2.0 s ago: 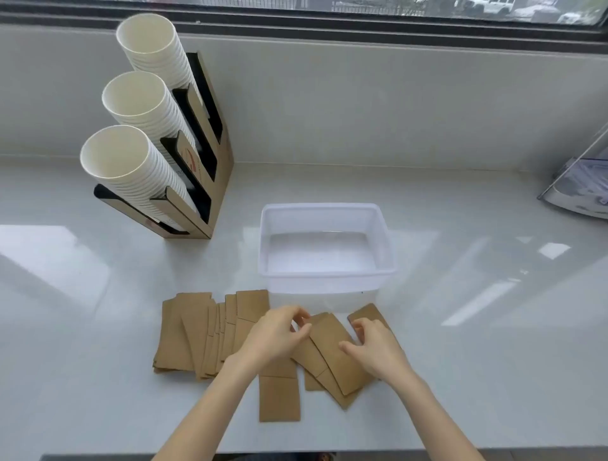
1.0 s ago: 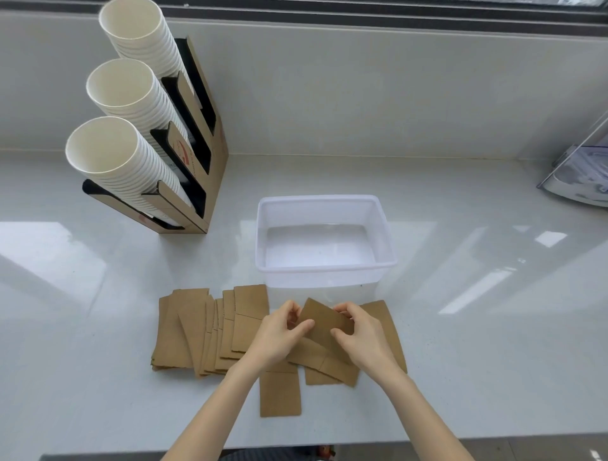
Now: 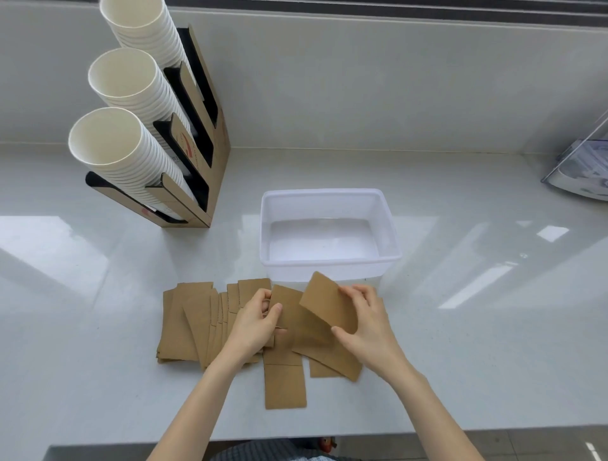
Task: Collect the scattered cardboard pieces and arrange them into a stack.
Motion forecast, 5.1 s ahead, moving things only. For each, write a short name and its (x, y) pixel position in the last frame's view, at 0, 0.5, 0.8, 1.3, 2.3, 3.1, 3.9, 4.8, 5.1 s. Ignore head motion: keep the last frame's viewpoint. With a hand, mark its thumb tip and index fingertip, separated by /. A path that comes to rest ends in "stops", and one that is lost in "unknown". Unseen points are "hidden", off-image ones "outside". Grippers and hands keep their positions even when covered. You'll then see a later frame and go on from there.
brown cardboard sleeve: (333, 304) (296, 314) (278, 313) (266, 308) hidden hidden hidden hidden hidden
brown cardboard sleeve: (328, 354) (328, 354) (319, 342) (337, 335) (270, 310) (260, 308) hidden hidden hidden
brown cardboard sleeve: (322, 370) (322, 370) (322, 370) (322, 370) (322, 370) (317, 309) (249, 316) (228, 308) (232, 309)
brown cardboard sleeve: (284, 368) (284, 368) (284, 368) (284, 368) (284, 368) (284, 368) (284, 368) (297, 340) (335, 322)
left hand: (278, 298)/(282, 296) (282, 301)/(284, 303) (258, 300)/(261, 304) (245, 295)/(249, 298) (254, 303)/(242, 292) (247, 301)/(236, 289) (249, 300)/(244, 291) (223, 296)/(216, 285) (227, 295)/(219, 284)
right hand: (332, 322)/(336, 281) (303, 330)/(295, 291) (319, 346)/(331, 299) (337, 347)/(346, 308) (307, 313)/(325, 284) (320, 329)/(331, 285) (278, 326)/(278, 275) (294, 358)/(312, 326) (334, 339)/(349, 310)

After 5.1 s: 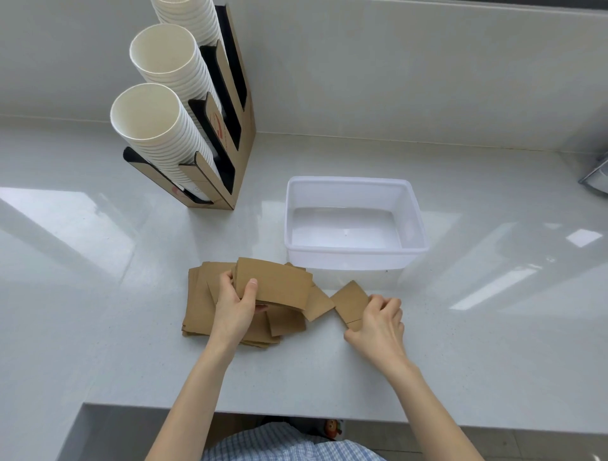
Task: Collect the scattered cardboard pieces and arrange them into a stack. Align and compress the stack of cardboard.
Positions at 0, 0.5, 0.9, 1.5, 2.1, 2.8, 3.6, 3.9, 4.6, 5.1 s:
stack of brown cardboard sleeves: (209, 302) (209, 302) (209, 302) (209, 302) (209, 302) (209, 302) (209, 302) (209, 302) (248, 304) (253, 299)
brown cardboard sleeve: (275, 282) (282, 282) (290, 285) hidden hidden hidden hidden hidden hidden hidden
brown cardboard sleeve: (356, 310) (359, 306) (332, 293) (333, 294) hidden hidden hidden hidden hidden hidden
left hand: (252, 275)/(244, 264) (260, 273)/(255, 264) (276, 278)/(272, 269) (310, 284)/(301, 272) (359, 306)/(351, 273) (351, 302)/(347, 269) (305, 282)/(310, 270) (266, 274)/(269, 260) (232, 294)/(186, 278) (244, 280)/(217, 279)
right hand: (354, 327)/(370, 299) (371, 321)/(374, 291) (336, 314)/(338, 271) (348, 298)/(363, 262) (403, 312)/(393, 283) (386, 311)/(392, 287) (318, 293)/(318, 279) (308, 291)/(311, 284) (294, 286)/(307, 285) (276, 283)/(292, 284)

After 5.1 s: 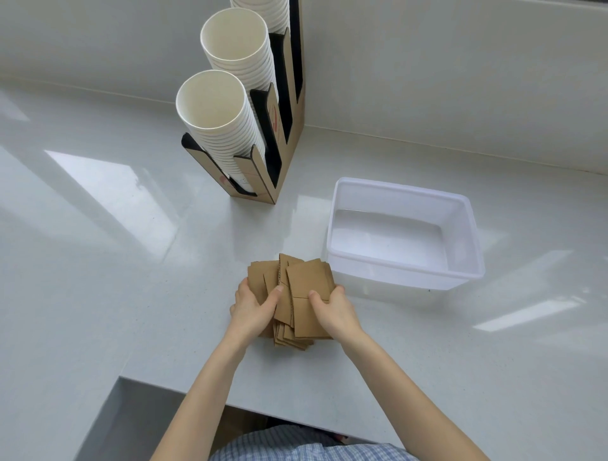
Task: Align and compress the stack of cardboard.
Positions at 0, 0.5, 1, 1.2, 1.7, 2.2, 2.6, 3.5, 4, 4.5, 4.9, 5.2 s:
stack of brown cardboard sleeves: (290, 301) (291, 300) (290, 300) (292, 300) (308, 302) (360, 327) (349, 328) (340, 326) (344, 324) (358, 320) stops
left hand: (285, 283)/(255, 274) (288, 287)/(253, 275) (292, 292)/(269, 281) (295, 296)/(281, 286) (317, 313)/(293, 267) (346, 339)/(359, 282) (342, 350)/(340, 283) (338, 355)/(328, 296) (337, 355)/(330, 297) (359, 347)/(339, 278) (354, 344)/(333, 278) (349, 345)/(337, 292)
right hand: (314, 288)/(328, 290) (301, 287)/(307, 290) (301, 287)/(306, 276) (299, 289)/(308, 272) (312, 308)/(336, 264) (357, 342)/(365, 283) (352, 347)/(366, 290) (333, 350)/(382, 291) (339, 348)/(379, 282) (352, 341)/(382, 288) (355, 341)/(371, 289) (356, 344)/(375, 286)

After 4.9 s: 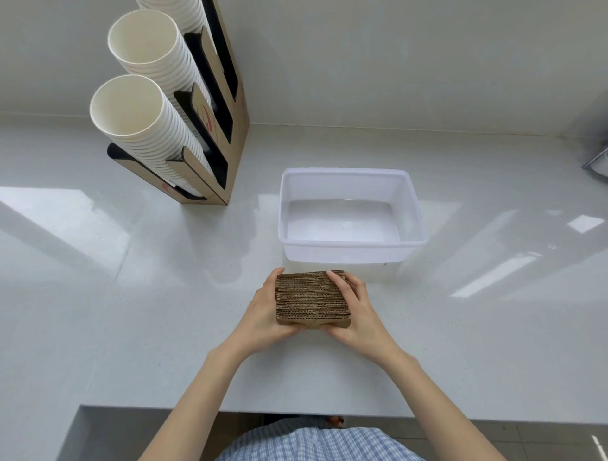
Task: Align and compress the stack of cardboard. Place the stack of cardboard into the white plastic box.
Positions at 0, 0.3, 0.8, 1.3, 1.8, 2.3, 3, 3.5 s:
stack of brown cardboard sleeves: (313, 298) (312, 302) (315, 272) (317, 222) (331, 183) (317, 211) (304, 222) (297, 218)
left hand: (313, 325)/(289, 267) (308, 327)/(293, 279) (307, 285)/(288, 250) (313, 235)/(298, 218) (302, 201)/(294, 190) (285, 207)/(282, 198) stops
right hand: (317, 323)/(324, 270) (319, 326)/(330, 268) (324, 278)/(356, 227) (309, 232)/(321, 210) (325, 181)/(333, 168) (312, 202)/(327, 195) (304, 206)/(313, 212) (284, 203)/(299, 213)

